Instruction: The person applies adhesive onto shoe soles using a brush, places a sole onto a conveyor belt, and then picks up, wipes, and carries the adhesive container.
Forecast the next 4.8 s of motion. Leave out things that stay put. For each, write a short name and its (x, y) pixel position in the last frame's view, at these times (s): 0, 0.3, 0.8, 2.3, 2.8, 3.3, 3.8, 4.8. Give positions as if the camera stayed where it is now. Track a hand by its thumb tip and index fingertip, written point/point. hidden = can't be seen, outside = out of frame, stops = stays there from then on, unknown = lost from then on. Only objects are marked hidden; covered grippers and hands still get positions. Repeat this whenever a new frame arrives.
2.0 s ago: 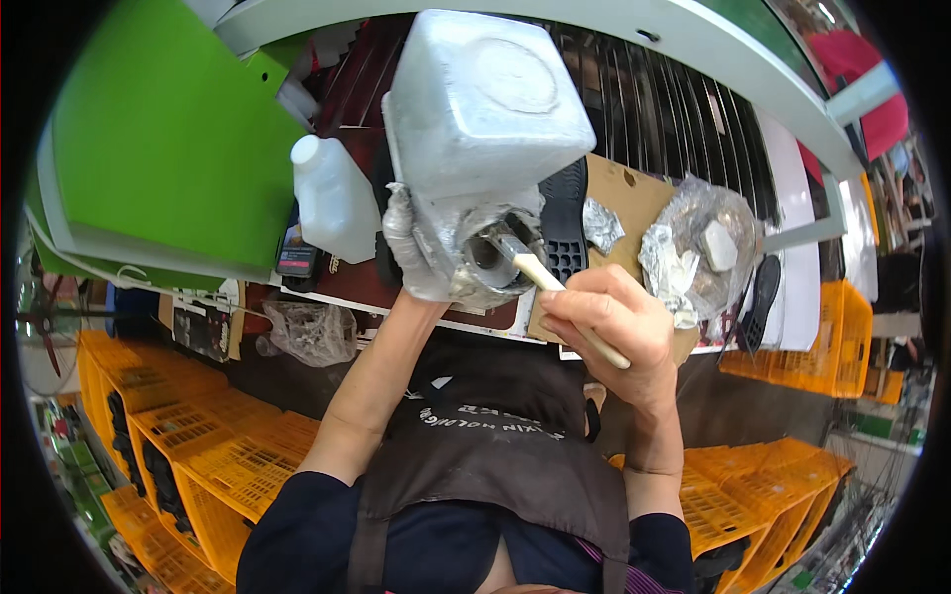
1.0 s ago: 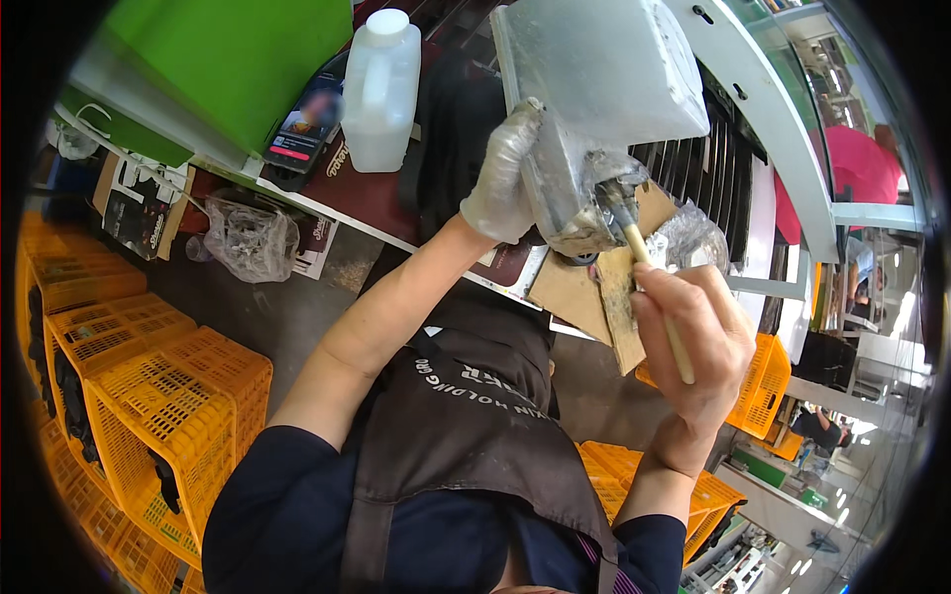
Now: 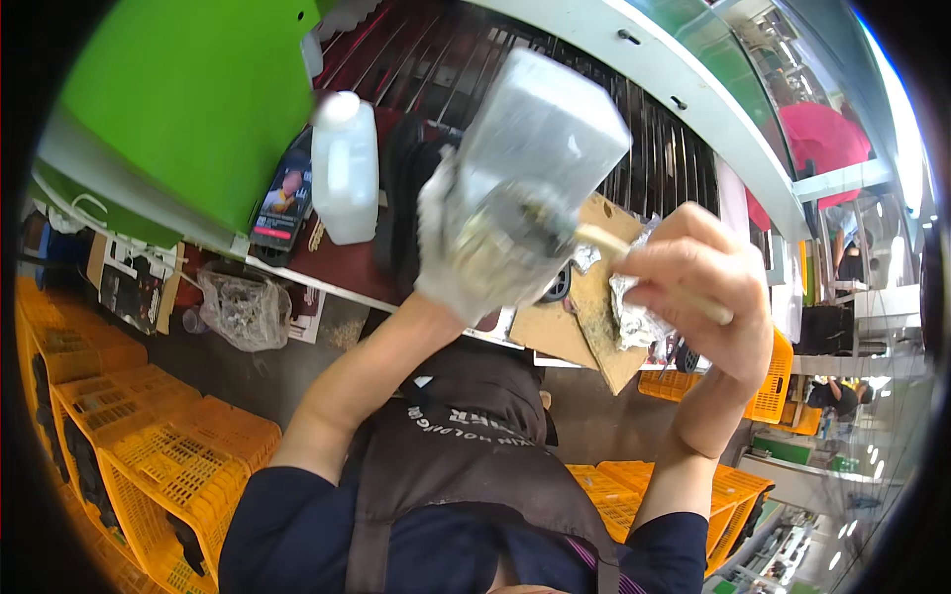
translucent plastic adhesive container: (532, 171) (559, 165) (586, 165) (332, 301) (164, 344) (130, 336) (149, 347) (248, 321)
glue brush with pale handle: (624, 255) (652, 272) (694, 291) hidden hidden hidden hidden hidden
left hand: (443, 152)/(539, 150) (494, 144)/(555, 141) (534, 138)/(582, 145) (306, 322)/(375, 322) (248, 495)/(261, 471) (262, 545)/(261, 524) (256, 538)/(257, 517) (247, 371)/(260, 368)
right hand: (626, 300)/(626, 268) (659, 312)/(656, 282) (696, 324)/(700, 297) (476, 328)/(352, 115) (199, 349)/(143, 240) (155, 355)/(111, 273) (163, 350)/(121, 297) (239, 318)/(256, 298)

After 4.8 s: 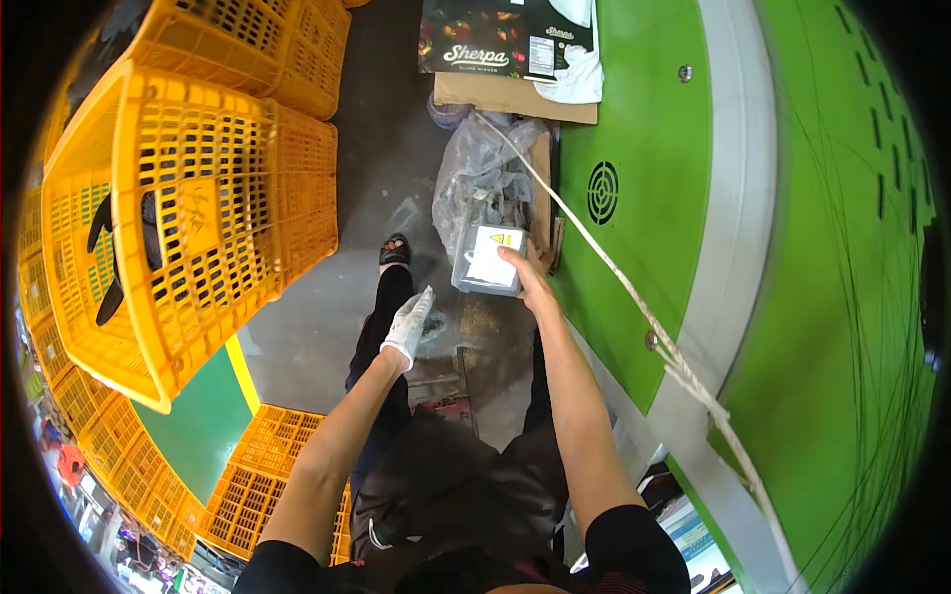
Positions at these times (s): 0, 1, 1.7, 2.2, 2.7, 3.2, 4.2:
translucent plastic adhesive container: (492, 248) (509, 245) (487, 232) (508, 238) (507, 240) (505, 253) (515, 243)
left hand: (428, 290)/(434, 292) (479, 255)/(473, 254) (460, 245)/(457, 243) (480, 246)/(478, 245) (464, 254)/(469, 252) (488, 259)/(490, 252) (490, 242)/(489, 235)
right hand: (500, 251)/(521, 240) (542, 257)/(511, 252) (571, 250)/(580, 238) (522, 260)/(535, 248) (544, 260)/(545, 253) (542, 266)/(553, 243) (472, 243)/(516, 177)

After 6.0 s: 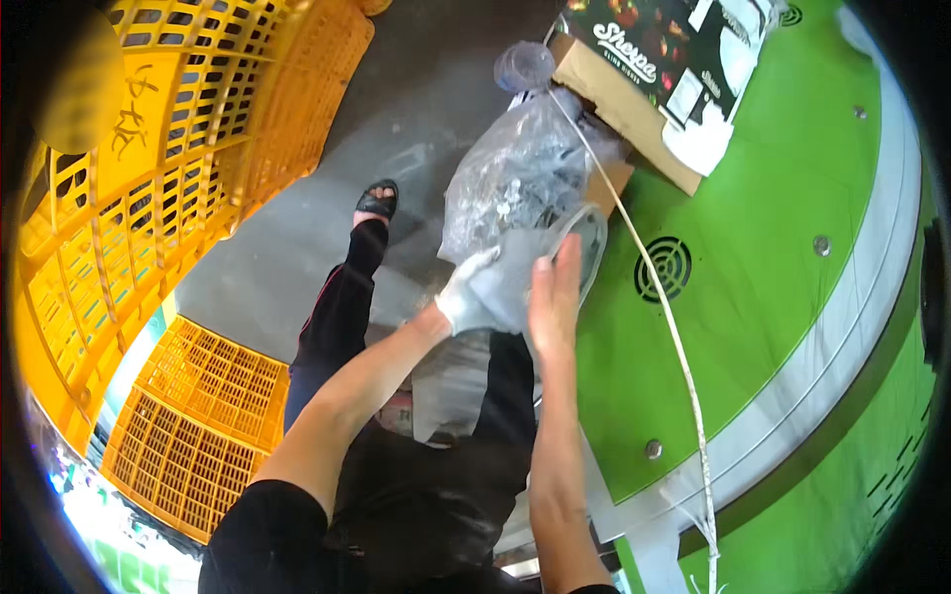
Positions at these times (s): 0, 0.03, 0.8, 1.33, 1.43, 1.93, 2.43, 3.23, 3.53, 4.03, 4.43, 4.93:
translucent plastic adhesive container: (535, 270) (536, 257) (521, 288) (522, 284) (532, 288) (504, 290) (508, 344) (469, 514) (500, 377) (553, 313) (556, 299) (564, 307)
left hand: (493, 243)/(526, 253) (491, 241)/(522, 253) (501, 288)/(480, 246) (498, 289)/(490, 250) (503, 295)/(492, 247) (491, 291)/(478, 246) (487, 432)/(415, 364) (439, 536)/(375, 469) (466, 402)/(482, 338) (530, 313)/(517, 287) (554, 302)/(521, 274) (556, 332)/(513, 276)
right hand: (533, 248)/(563, 224) (540, 250)/(568, 230) (551, 298)/(552, 291) (557, 296)/(554, 288) (563, 308)/(560, 298) (547, 304)/(549, 295) (541, 370)/(541, 344) (531, 535)/(547, 510) (527, 424)/(555, 385) (585, 344)/(594, 322) (595, 334)/(606, 310) (599, 351)/(613, 320)

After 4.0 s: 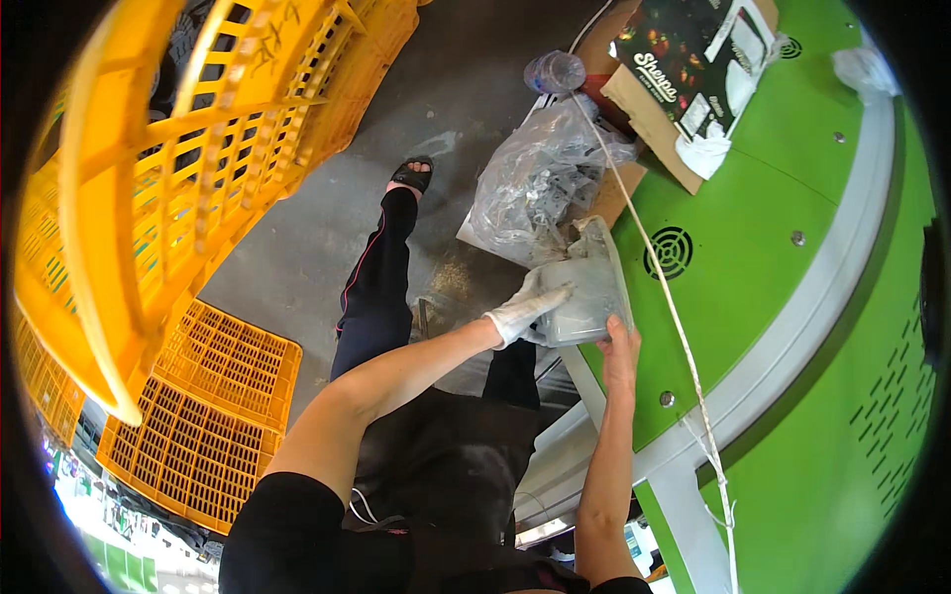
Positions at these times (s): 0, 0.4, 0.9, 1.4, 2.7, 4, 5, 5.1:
translucent plastic adhesive container: (581, 291) (582, 280) (587, 288) (593, 291) (583, 285) (580, 284) (565, 274) (565, 289)
left hand: (567, 287)/(547, 269) (585, 280)/(549, 259) (585, 306)/(544, 260) (592, 308)/(549, 271) (557, 255)/(576, 271) (554, 254)/(574, 272) (538, 258)/(558, 266) (533, 258)/(549, 264)
right hand: (610, 315)/(612, 301) (615, 309)/(620, 292) (618, 324)/(624, 302) (622, 327)/(631, 306) (570, 324)/(610, 298) (563, 322)/(605, 299) (654, 284)/(665, 257) (632, 262)/(644, 239)

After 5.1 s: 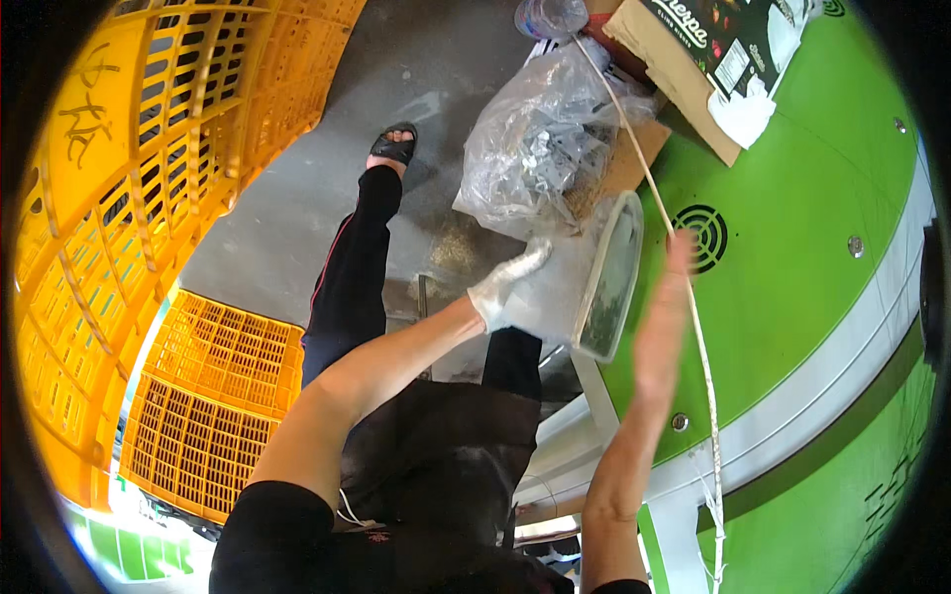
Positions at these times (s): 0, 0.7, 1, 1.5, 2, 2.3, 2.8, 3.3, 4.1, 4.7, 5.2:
translucent plastic adhesive container: (576, 282) (580, 274) (578, 269) (594, 259) (638, 219) (622, 234) (575, 210) (613, 253) (582, 248) (553, 225) (538, 201)
left hand: (537, 246)/(559, 248) (536, 236)/(562, 243) (535, 231)/(565, 239) (554, 226)/(581, 242) (593, 201)/(607, 205) (587, 207)/(611, 219) (545, 196)/(568, 204) (554, 225)/(561, 226) (541, 230)/(529, 230) (524, 207)/(530, 221) (506, 177)/(515, 192)
right hand: (658, 271)/(676, 236) (664, 309)/(677, 259) (645, 275)/(665, 233) (703, 274)/(717, 238) (600, 283)/(654, 244) (690, 388)/(751, 358) (591, 312)/(655, 289) (584, 315)/(624, 287) (525, 330)/(597, 304) (622, 307)/(646, 261) (679, 401)/(732, 366)

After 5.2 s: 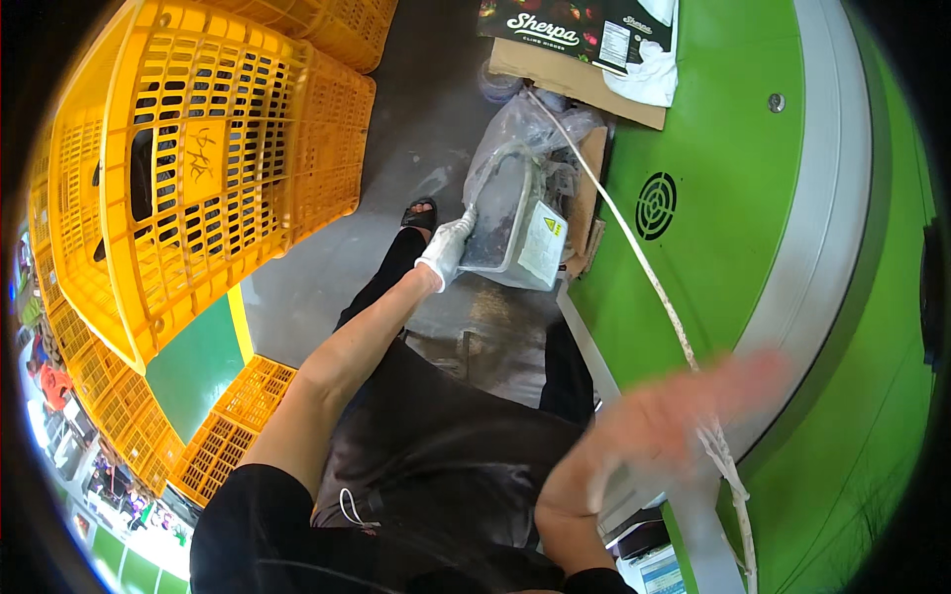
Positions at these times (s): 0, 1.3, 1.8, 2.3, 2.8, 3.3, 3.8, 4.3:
translucent plastic adhesive container: (510, 223) (560, 248) (549, 266) (533, 265) (541, 272) (539, 286) (527, 448) outside
left hand: (474, 208)/(492, 222) (520, 255)/(517, 243) (524, 270)/(518, 263) (515, 266)/(507, 260) (518, 280)/(511, 268) (491, 287)/(483, 268) (474, 473)/(402, 399) outside
right hand: (603, 312)/(674, 274) (590, 283)/(604, 259) (572, 284)/(579, 274) (553, 281)/(558, 276) (559, 292)/(565, 281) (588, 306)/(581, 294) (574, 429)/(547, 386) outside/(571, 552)

